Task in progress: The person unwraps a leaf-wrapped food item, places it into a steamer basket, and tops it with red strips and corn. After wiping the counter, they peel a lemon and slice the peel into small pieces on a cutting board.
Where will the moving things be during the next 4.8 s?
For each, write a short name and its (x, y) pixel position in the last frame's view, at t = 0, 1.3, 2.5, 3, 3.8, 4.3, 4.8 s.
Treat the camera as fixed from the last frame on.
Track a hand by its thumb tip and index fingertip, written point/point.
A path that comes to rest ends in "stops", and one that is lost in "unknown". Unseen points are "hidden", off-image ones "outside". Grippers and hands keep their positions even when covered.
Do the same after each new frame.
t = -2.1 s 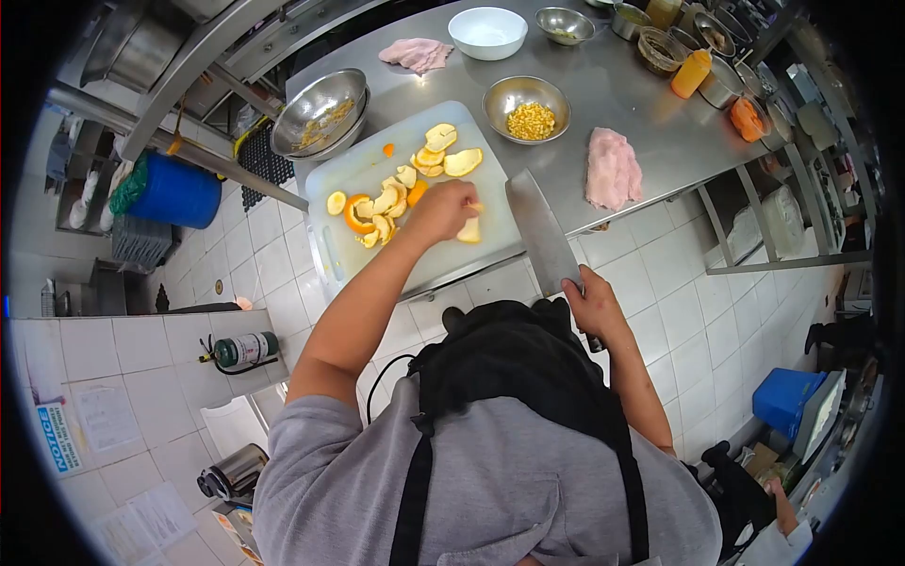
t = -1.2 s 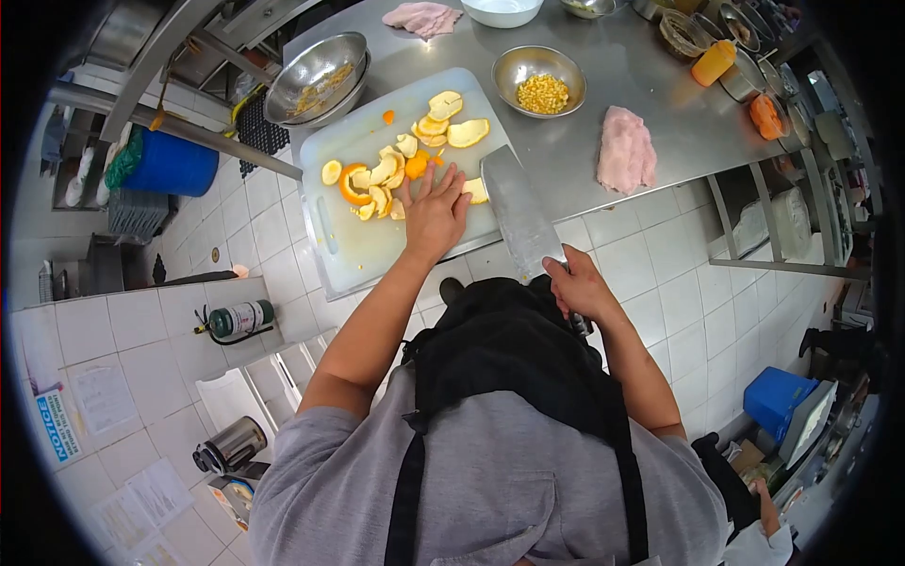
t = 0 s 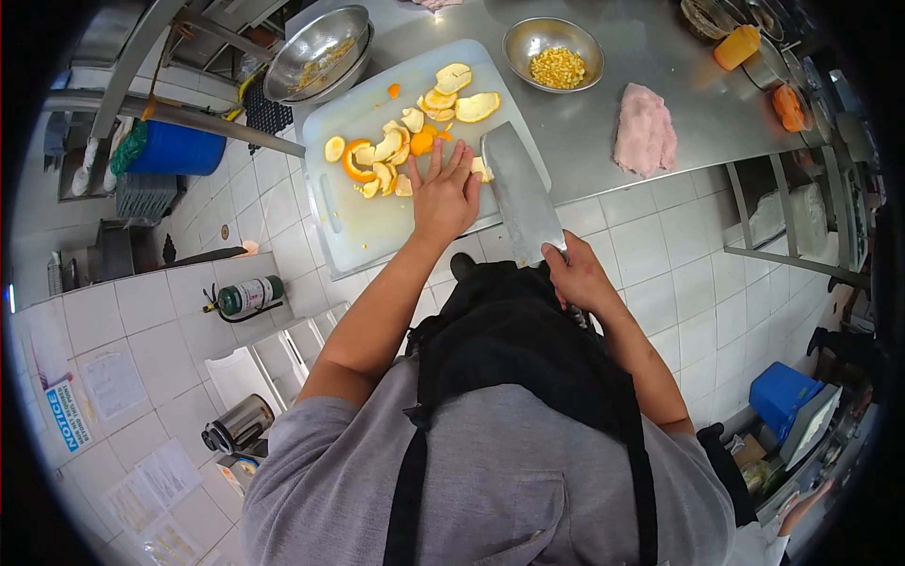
steel cleaver: (522, 198) (512, 201) (503, 190) (481, 185) (468, 198) (496, 198) (592, 206)
curved citrus peel piece: (479, 170) (477, 172) hidden (499, 161) (499, 161) (499, 161) (456, 105)
small white pith scrap: hidden hidden (478, 176) (471, 185) (224, 213) hidden hidden
left hand: (476, 177)/(469, 150) (493, 194)/(462, 150) (484, 198)/(461, 162) (468, 190)/(461, 172) (229, 208)/(225, 212) (357, 157)/(342, 146) (468, 118)/(465, 109)
right hand: (543, 246)/(543, 249) (532, 242)/(529, 244) (532, 233)/(539, 234) (519, 242)/(531, 237) (518, 259)/(530, 262) (528, 264)/(541, 267) (594, 276)/(603, 288)

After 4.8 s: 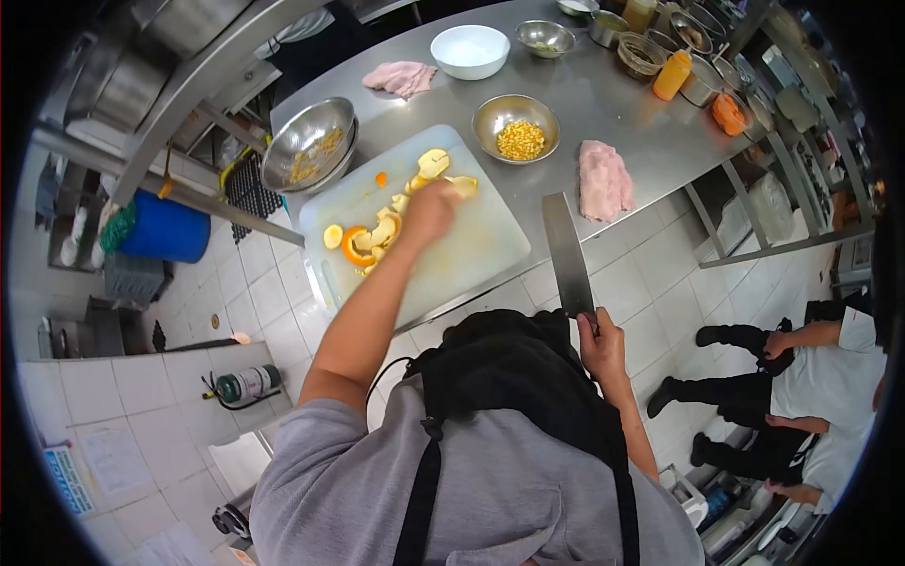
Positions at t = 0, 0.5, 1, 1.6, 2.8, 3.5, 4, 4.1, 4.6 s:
steel cleaver: (568, 258) (562, 259) (550, 257) (555, 259) (544, 267) (536, 265) (533, 261) (530, 253) (536, 261)
curved citrus peel piece: (440, 188) (404, 153) stops
oblong citrus peel piece: (464, 185) (464, 185) (472, 192) (495, 236) (501, 242) stops
left hand: (452, 198)/(447, 190) (394, 152)/(384, 142) (471, 197)/(464, 183) (486, 234)/(486, 220) (503, 246)/(493, 218) (503, 248)/(495, 217) (502, 248)/(499, 217) (502, 248)/(499, 217) (514, 258)/(495, 215)
right hand: (580, 317)/(590, 325) (581, 316)/(592, 321) (575, 311)/(587, 313) (576, 301)/(581, 293) (559, 304)/(557, 308) (549, 302)/(546, 305) (545, 296)/(540, 299) (541, 290)/(538, 294) (548, 298)/(550, 305)

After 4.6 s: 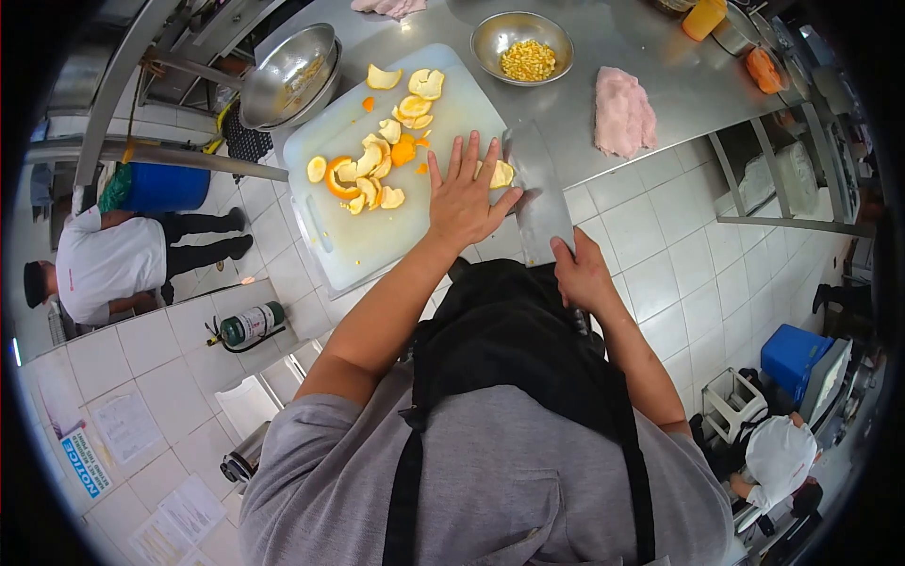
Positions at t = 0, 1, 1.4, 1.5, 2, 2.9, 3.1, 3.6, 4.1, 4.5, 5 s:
steel cleaver: (540, 195) (525, 188) (521, 194) (521, 192) (511, 184) (508, 195) (501, 186) (513, 205) (494, 188) (493, 191) (474, 181)
oblong citrus peel piece: (498, 174) (500, 175) (493, 180) (492, 180) (486, 181) (483, 180) (481, 181) (476, 185) (468, 176) (459, 173) (448, 170)
left hand: (516, 191)/(494, 141) (512, 195)/(482, 139) (507, 209)/(472, 152) (507, 208)/(472, 150) (500, 209)/(464, 153) (499, 216)/(462, 162) unknown
right hand: (553, 240)/(555, 247) (540, 220)/(538, 223) (542, 233)/(539, 235) (540, 230)/(537, 231) (530, 219)/(528, 225) (529, 230)/(527, 234) (524, 222)/(524, 229) (535, 243)/(537, 248) (516, 220)/(525, 230) (515, 228)/(521, 235) (503, 218)/(517, 218)

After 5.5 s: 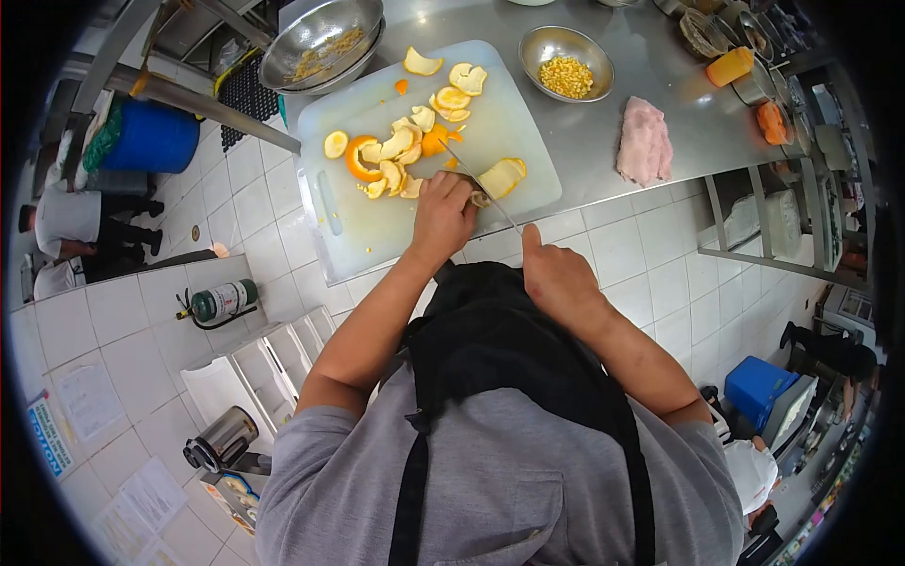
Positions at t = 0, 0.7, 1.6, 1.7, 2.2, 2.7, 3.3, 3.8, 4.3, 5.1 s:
steel cleaver: (488, 195) (505, 196) (559, 207) (573, 211) (572, 223) (576, 219) (572, 214) (583, 201) (583, 207) (571, 215)
oblong citrus peel piece: (502, 178) (502, 178) (518, 172) (520, 173) (422, 55) (446, 61) (426, 62) stops
wide split citrus peel piece: (468, 78) (468, 78) (468, 78) (468, 78) (468, 78) (468, 78) (502, 107) (522, 183) (530, 165) (531, 170)
pale pith slice: (479, 198) (285, 182) hidden hidden hidden hidden hidden hidden hidden hidden
left hand: (470, 203)/(473, 191) (298, 181)/(282, 166) (504, 170)/(488, 157) (508, 165)/(492, 156) (412, 59)/(405, 60) (452, 64)/(427, 55) (502, 105)/(496, 89) (518, 177)/(519, 155) (529, 166)/(514, 135) (525, 174)/(530, 144)
right hand: (537, 261)/(538, 253) (536, 258)/(547, 257) (573, 274)/(583, 277) (582, 277)/(592, 281) (585, 283)/(595, 288) (586, 277)/(597, 282) (587, 269)/(598, 269) (594, 254)/(597, 260) (590, 254)/(596, 263) (580, 260)/(580, 265)

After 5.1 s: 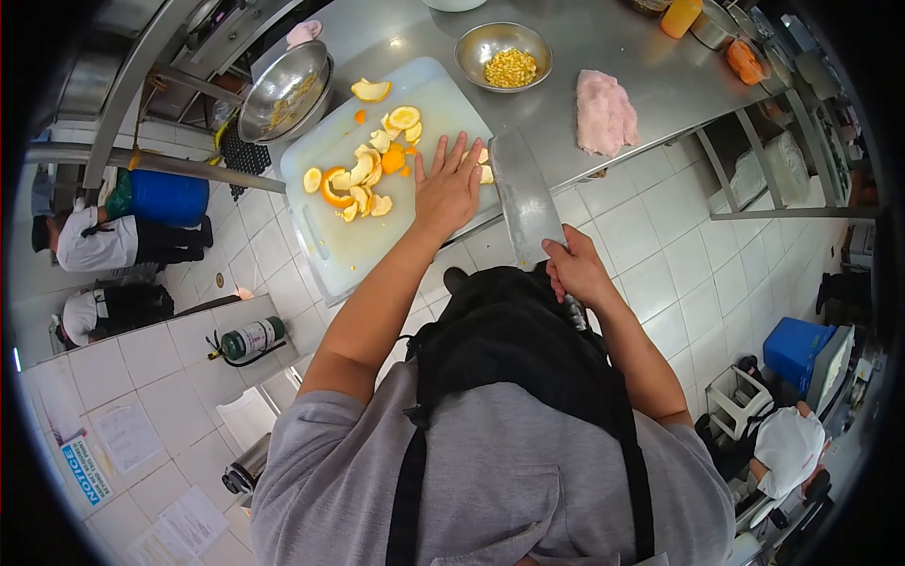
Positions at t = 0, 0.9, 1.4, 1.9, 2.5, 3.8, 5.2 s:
steel cleaver: (527, 200) (531, 194) (532, 195) (533, 197) (533, 196) (521, 188) (513, 182)
right hand: (545, 243)/(547, 248) (548, 241)/(547, 245) (549, 240)/(549, 244) (549, 241)/(547, 243) (554, 236)/(553, 239) (534, 231)/(531, 233) (529, 222)/(527, 227)

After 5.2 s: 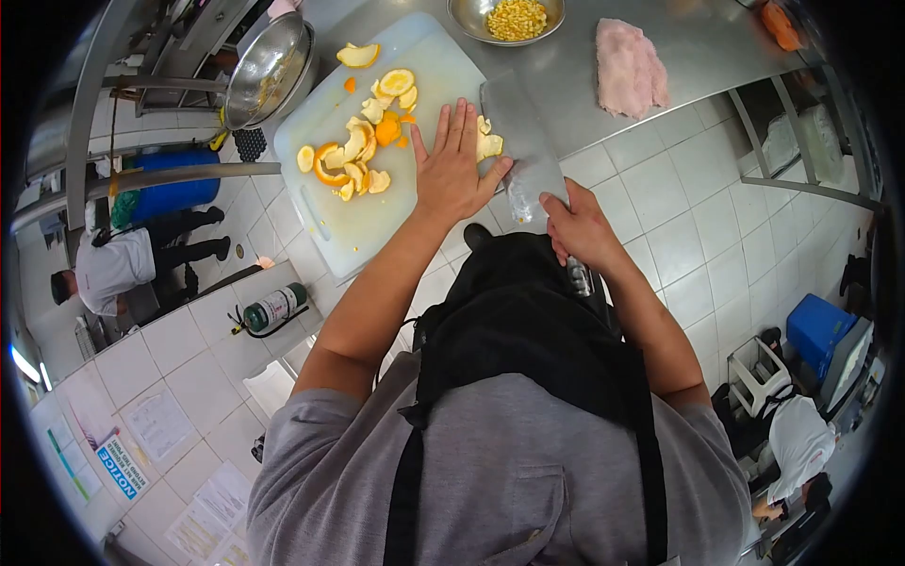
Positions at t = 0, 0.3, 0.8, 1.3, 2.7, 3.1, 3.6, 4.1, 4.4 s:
steel cleaver: (523, 151) (520, 154) (517, 158) (515, 156) (498, 152) (497, 156) (505, 173) (503, 177) (491, 169)
wide split citrus peel piece: (486, 139) (484, 139) (481, 140) (478, 141) (472, 141) (472, 143) stops
right hand: (542, 198)/(541, 202) (541, 197)/(544, 205) (537, 203)/(538, 209) (536, 199)/(541, 205) (523, 195)/(527, 197) (527, 202)/(534, 206) (534, 214)/(537, 217) (531, 221)/(534, 222) (521, 213)/(525, 212)

